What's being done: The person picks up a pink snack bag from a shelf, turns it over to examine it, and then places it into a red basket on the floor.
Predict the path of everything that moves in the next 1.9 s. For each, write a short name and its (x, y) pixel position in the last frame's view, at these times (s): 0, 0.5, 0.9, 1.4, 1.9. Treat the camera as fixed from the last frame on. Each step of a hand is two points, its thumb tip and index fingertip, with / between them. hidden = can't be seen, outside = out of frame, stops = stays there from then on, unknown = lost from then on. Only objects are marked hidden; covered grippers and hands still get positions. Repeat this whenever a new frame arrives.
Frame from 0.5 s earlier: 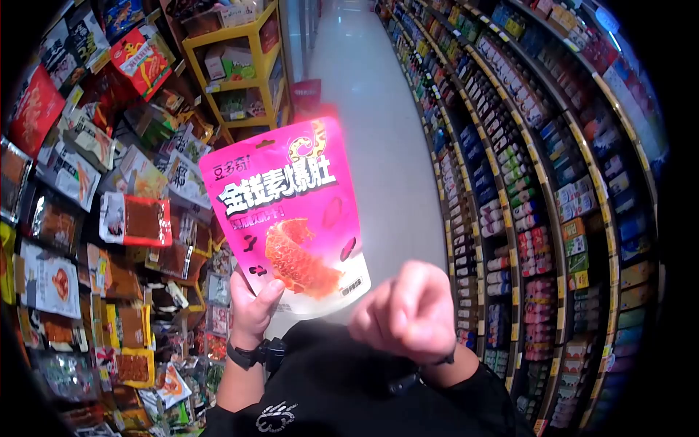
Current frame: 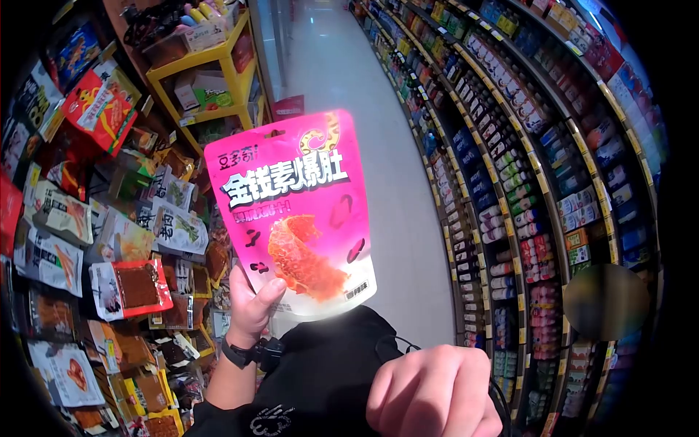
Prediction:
pink snack bag: (293, 213) (300, 130) (295, 101) (326, 110) (299, 109)
left hand: (278, 280)/(270, 239) (296, 170)/(283, 153) (300, 130)/(283, 123) (312, 129)/(307, 123) (288, 111)/(289, 108)
right hand: outside (492, 155)/(473, 163) (417, 71)/(407, 73) (349, 96)/(343, 94) (319, 105)/(316, 105)

